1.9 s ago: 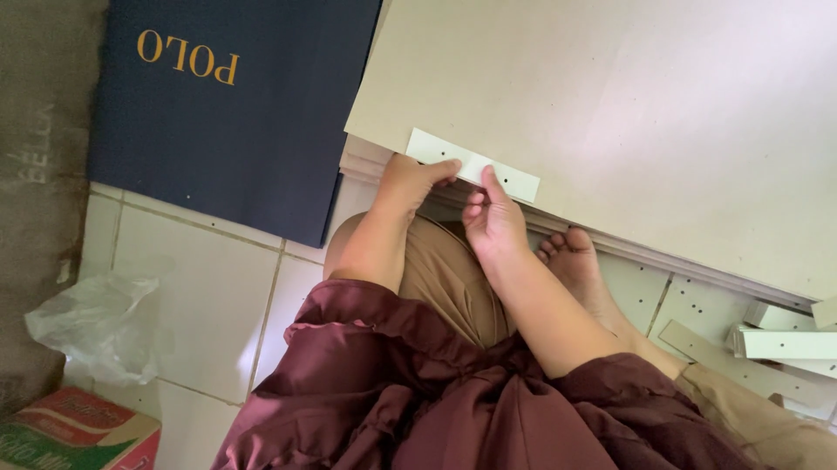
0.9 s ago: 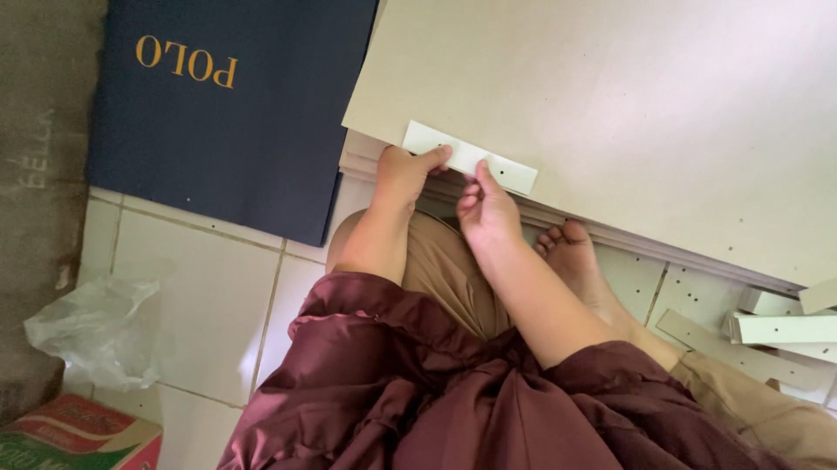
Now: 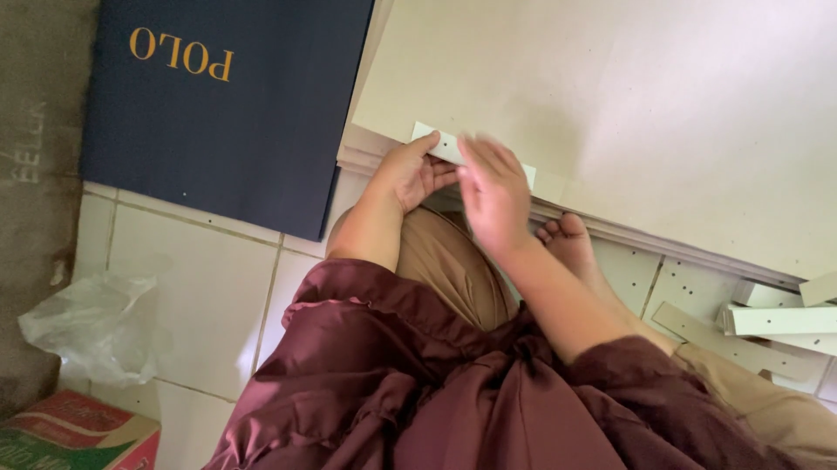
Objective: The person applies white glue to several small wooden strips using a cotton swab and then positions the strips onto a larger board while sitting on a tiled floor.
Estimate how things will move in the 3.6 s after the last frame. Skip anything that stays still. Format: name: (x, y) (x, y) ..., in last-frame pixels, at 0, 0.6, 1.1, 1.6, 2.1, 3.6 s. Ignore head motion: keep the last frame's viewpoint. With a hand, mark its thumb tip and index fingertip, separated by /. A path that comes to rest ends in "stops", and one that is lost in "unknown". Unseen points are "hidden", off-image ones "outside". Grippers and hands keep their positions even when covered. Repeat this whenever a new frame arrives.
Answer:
white strip with two holes: (460, 151) (463, 153) (458, 155) (480, 159) (474, 159) (479, 166)
large beige board sheet: (615, 107) (613, 110) (609, 105) (656, 111) (687, 130) (674, 146)
left hand: (441, 131)/(451, 142) (429, 131)/(431, 140) (450, 139)/(420, 142) (432, 135)/(416, 146) (358, 114)/(358, 119) (453, 222)/(518, 179)
right hand: (460, 166)/(457, 140) (485, 168)/(479, 149) (483, 164)/(475, 155) (529, 175)/(524, 162) (632, 292)/(635, 277) (764, 358)/(766, 341)

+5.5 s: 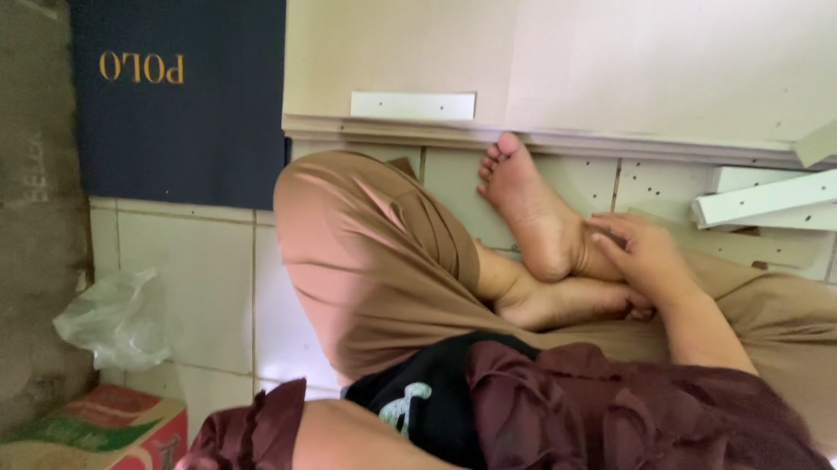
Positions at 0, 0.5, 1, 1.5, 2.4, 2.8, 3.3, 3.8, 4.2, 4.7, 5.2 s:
white strip with two holes and brown back: (819, 144) (819, 144) (819, 144) outside (796, 159) (754, 176) (732, 212) (682, 239) (667, 226) (673, 235) (664, 243)
right hand: (595, 237)/(585, 220) (634, 213)/(629, 205) (781, 164)/(792, 145) outside outside outside (697, 208)/(706, 205) (667, 234)/(674, 227) (664, 226)/(665, 220) (672, 216)/(666, 217) (670, 222)/(667, 225)

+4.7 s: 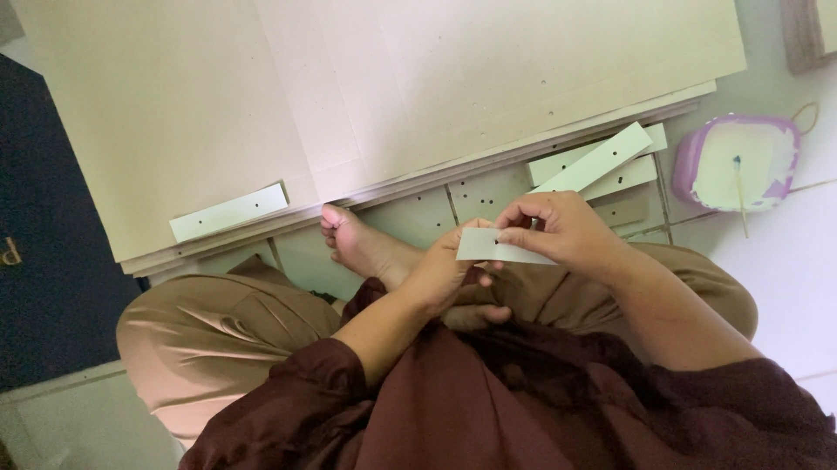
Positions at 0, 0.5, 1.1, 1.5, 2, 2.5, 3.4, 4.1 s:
white strip with two holes and brown back: (513, 247) (505, 259) (525, 228) (497, 175) (507, 148) (495, 153) (464, 142) (472, 150)
left hand: (496, 239)/(501, 243) (499, 238)/(516, 237) (507, 244)/(495, 238) (449, 181)/(457, 192) (444, 171)/(463, 178) (508, 159)/(516, 147) (429, 188)/(422, 177) (418, 180)/(416, 188)
right hand: (498, 235)/(498, 235) (495, 245)/(498, 244) (509, 199)/(501, 192) (563, 187)/(559, 177) (583, 163)/(594, 162) (548, 202)/(550, 202) (720, 246)/(784, 198) (731, 218)/(719, 213)

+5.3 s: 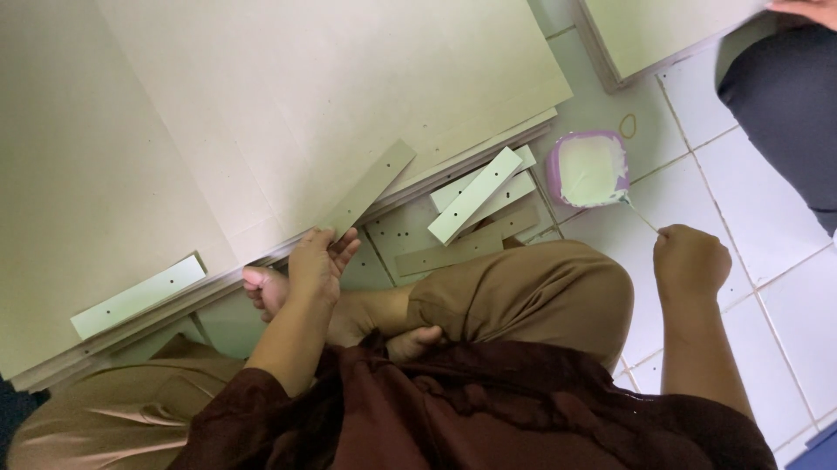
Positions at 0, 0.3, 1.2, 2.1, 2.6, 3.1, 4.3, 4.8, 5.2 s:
white strip with two holes and brown back: (368, 189) (372, 190) (397, 180) stops
cotton swab: (642, 218) (626, 216) (402, 206) (420, 177) (403, 209) (423, 180) (408, 195) (403, 191) (420, 190)
left hand: (331, 228)/(328, 236) (340, 229)/(342, 228) (366, 225)/(372, 219) (360, 221)/(365, 214) (355, 219)/(357, 213) stops
right hand: (678, 242)/(662, 244) (661, 236)/(652, 233) (432, 220)/(428, 212) (444, 200)/(439, 194) (433, 221)/(430, 215) (444, 205)/(441, 201) (435, 210)/(432, 206) (429, 205)/(429, 199) (442, 207)/(441, 203)

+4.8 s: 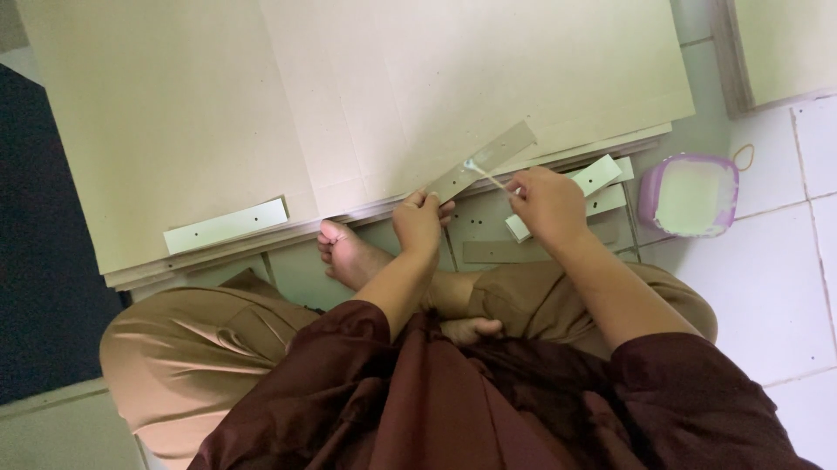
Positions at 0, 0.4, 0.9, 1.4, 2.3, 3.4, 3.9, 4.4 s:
white strip with two holes and brown back: (481, 162) (481, 161) (480, 161) (480, 162) (476, 162) (544, 200) (547, 217) (646, 56)
cotton swab: (488, 178) (506, 180) (493, 182) (479, 181) (488, 188) hidden hidden hidden
left hand: (433, 196)/(432, 188) (433, 195)/(434, 187) (434, 196)/(439, 190) (434, 196)/(440, 191) (433, 194)/(438, 190) (470, 216)/(476, 210) (472, 221)/(483, 215) (464, 209)/(475, 206)
right hand: (512, 197)/(513, 191) (526, 202)/(525, 198) (515, 201)/(512, 195) (505, 203)/(499, 196) (517, 206)/(514, 199) (655, 223)/(676, 176) (632, 213)/(635, 216) (678, 107)/(686, 111)

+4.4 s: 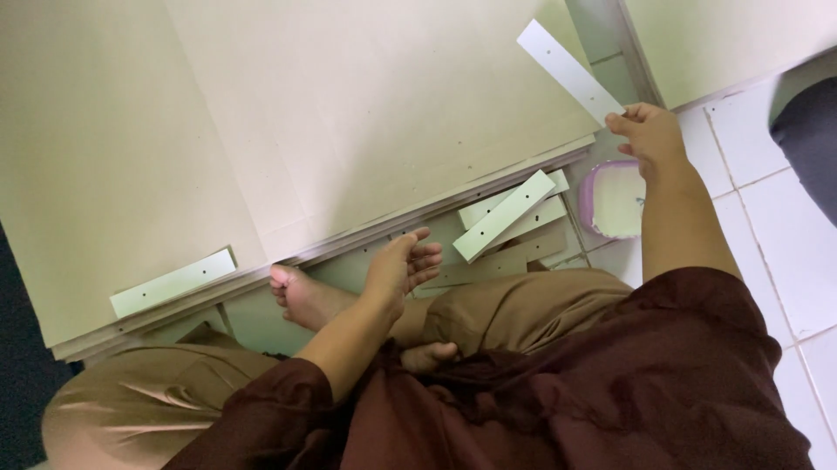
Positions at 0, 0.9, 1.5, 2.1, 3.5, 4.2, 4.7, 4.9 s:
white strip with two holes and brown back: (572, 74) (676, 35) (457, 194) (446, 192) (438, 194) stops
large beige board sheet: (281, 124) (322, 117) (300, 146) (306, 151) (312, 152) stops
left hand: (415, 238)/(428, 233) (428, 208)/(431, 213) (408, 227)/(409, 220) (415, 222)/(415, 213) (409, 213)/(414, 214) stops
right hand: (609, 118)/(617, 121) (677, 95)/(703, 103) (514, 175)/(508, 165) (496, 171)/(493, 162) (489, 174)/(485, 166) (488, 175)/(482, 167) (493, 173)/(487, 160) (493, 173)/(487, 159)

